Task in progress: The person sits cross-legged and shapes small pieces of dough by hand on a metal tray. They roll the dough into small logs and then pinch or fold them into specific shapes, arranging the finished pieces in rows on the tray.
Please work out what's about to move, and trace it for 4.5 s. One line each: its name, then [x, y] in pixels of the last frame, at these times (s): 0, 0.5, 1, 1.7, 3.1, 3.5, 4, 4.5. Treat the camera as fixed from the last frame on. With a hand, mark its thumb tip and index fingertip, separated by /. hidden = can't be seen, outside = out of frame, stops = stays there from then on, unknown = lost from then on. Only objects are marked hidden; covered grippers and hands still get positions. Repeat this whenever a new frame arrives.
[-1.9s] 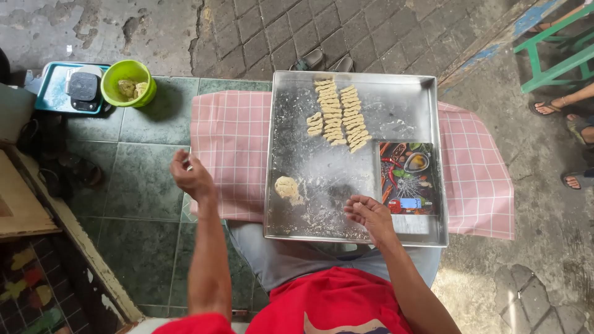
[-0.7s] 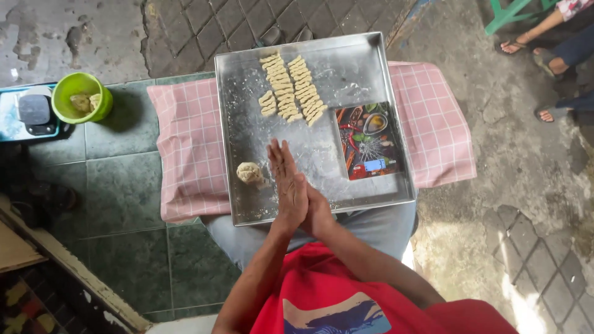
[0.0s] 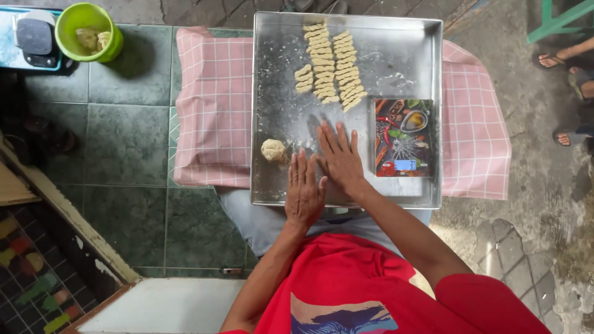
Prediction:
left hand: [328, 177]/[314, 156] [235, 167]/[233, 153] [232, 120]/[217, 105] [328, 195]/[301, 169] [337, 154]/[321, 131] [330, 103]/[303, 78] [354, 149]/[321, 119] [327, 96]/[293, 75]
right hand: [314, 157]/[319, 129] [305, 131]/[310, 104] [319, 136]/[327, 115] [299, 150]/[309, 116] [433, 150]/[457, 141] stops

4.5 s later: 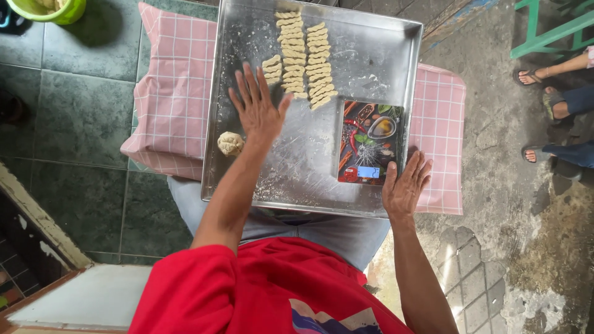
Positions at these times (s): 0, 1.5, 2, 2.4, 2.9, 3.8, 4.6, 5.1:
left hand: [291, 95]/[258, 68] [318, 158]/[281, 126] [293, 103]/[255, 80] [313, 140]/[280, 114] [299, 111]/[256, 91] [322, 158]/[280, 129] [319, 161]/[287, 120] [279, 154]/[277, 139]

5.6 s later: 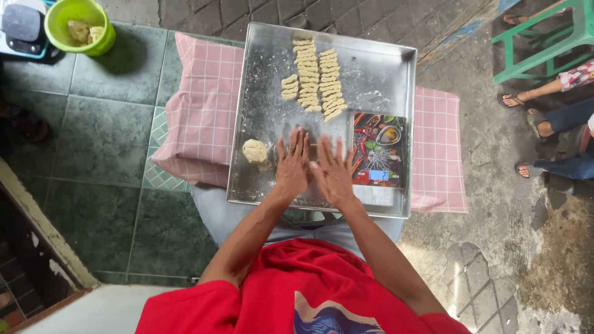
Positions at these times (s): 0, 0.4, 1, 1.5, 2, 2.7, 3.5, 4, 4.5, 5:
small dough piece: [313, 145] [309, 152] [305, 165] [306, 168] [307, 172] [316, 172] [310, 179] [318, 173] stops
left hand: [306, 166]/[306, 135] [307, 172]/[306, 145] [296, 170]/[295, 170] [308, 164]/[300, 139] [316, 197]/[298, 169] [313, 178]/[310, 176] [314, 183]/[314, 175] [308, 173]/[306, 174] [316, 178]/[314, 174] [313, 175]/[304, 164]
right hand: [310, 162]/[319, 139] [303, 172]/[314, 149] [313, 164]/[311, 155] [302, 160]/[308, 138] [314, 194]/[316, 172] [321, 182]/[323, 179] [319, 185]/[319, 181] [322, 177]/[322, 175] stops

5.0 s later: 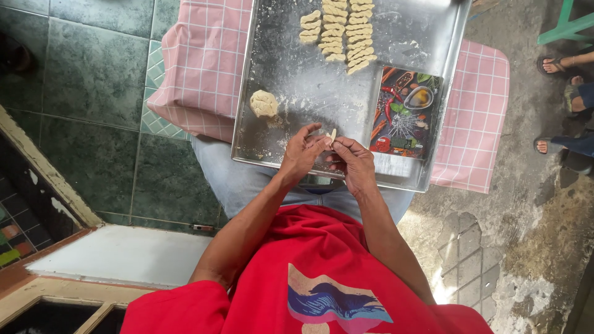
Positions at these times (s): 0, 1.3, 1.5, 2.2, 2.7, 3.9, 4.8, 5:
small dough piece: [331, 137] [326, 135] [326, 137] [325, 140] [323, 141] [330, 122] [310, 60] [306, 45]
left hand: [329, 138]/[319, 124] [327, 138]/[318, 126] [329, 138]/[322, 130] [325, 137]/[321, 130] [324, 136]/[321, 127] [326, 127]/[327, 122] [306, 43]/[299, 37] [307, 51]/[300, 35]
right hand: [334, 143]/[334, 140] [329, 146]/[332, 137] [327, 147]/[331, 133] [326, 149]/[330, 134] [326, 150]/[328, 137] [400, 152]/[402, 143] stops

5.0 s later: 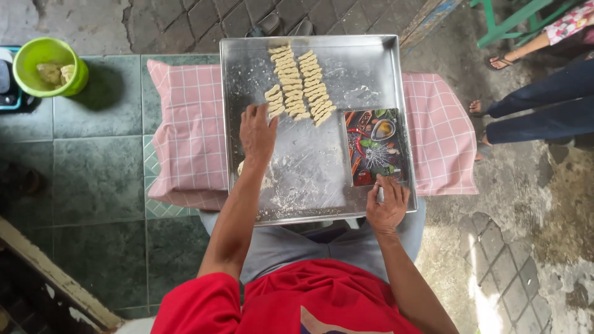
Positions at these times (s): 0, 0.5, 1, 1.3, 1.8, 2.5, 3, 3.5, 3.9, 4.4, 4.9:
large dough lump: [243, 169] [243, 169] [243, 169] [243, 169] [243, 169] [243, 169] [252, 164] [271, 165] [271, 161] [299, 194] [303, 194]
left hand: [277, 118]/[268, 108] [239, 147]/[216, 131] [226, 143]/[211, 134] [224, 142]/[209, 135] [224, 141]/[211, 137] [247, 151]/[237, 142] [258, 169]/[249, 153] [290, 167]/[269, 164] [286, 167]/[268, 158] [308, 200]/[305, 179] [304, 202]/[312, 185]
right hand: [378, 185]/[377, 175] [368, 187]/[378, 174] [374, 188]/[383, 176] [375, 187]/[384, 174] [379, 187]/[387, 174] [381, 189]/[390, 179] [379, 189]/[386, 181] [378, 187]/[384, 180] [379, 190]/[384, 183] [305, 193]/[307, 185] [311, 192]/[311, 188]

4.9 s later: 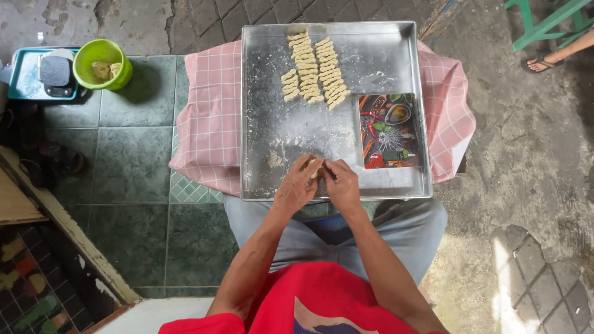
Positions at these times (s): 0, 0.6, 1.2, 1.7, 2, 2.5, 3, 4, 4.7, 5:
large dough lump: [313, 170] [278, 154] [270, 153] [275, 156] [271, 159] [262, 168] stops
small dough piece: [324, 167] [411, 142] [393, 128] [390, 132] [385, 131] [315, 169] [307, 168] [312, 167] [316, 170] [316, 172]
left hand: [314, 179]/[322, 160] [285, 172]/[291, 156] [278, 170]/[286, 160] [283, 165]/[282, 149] [280, 166]/[275, 147] [311, 167]/[311, 163] [303, 175]/[308, 169] [308, 167]/[312, 162] [310, 170]/[311, 163] [312, 175]/[311, 162]
right hand: [321, 168]/[321, 165] [413, 147]/[414, 131] [395, 132]/[400, 125] [394, 139]/[404, 130] [385, 133]/[389, 127] [313, 172]/[316, 168] [313, 176]/[314, 172] [312, 171]/[316, 165] [317, 169]/[317, 166] [319, 169]/[317, 170]

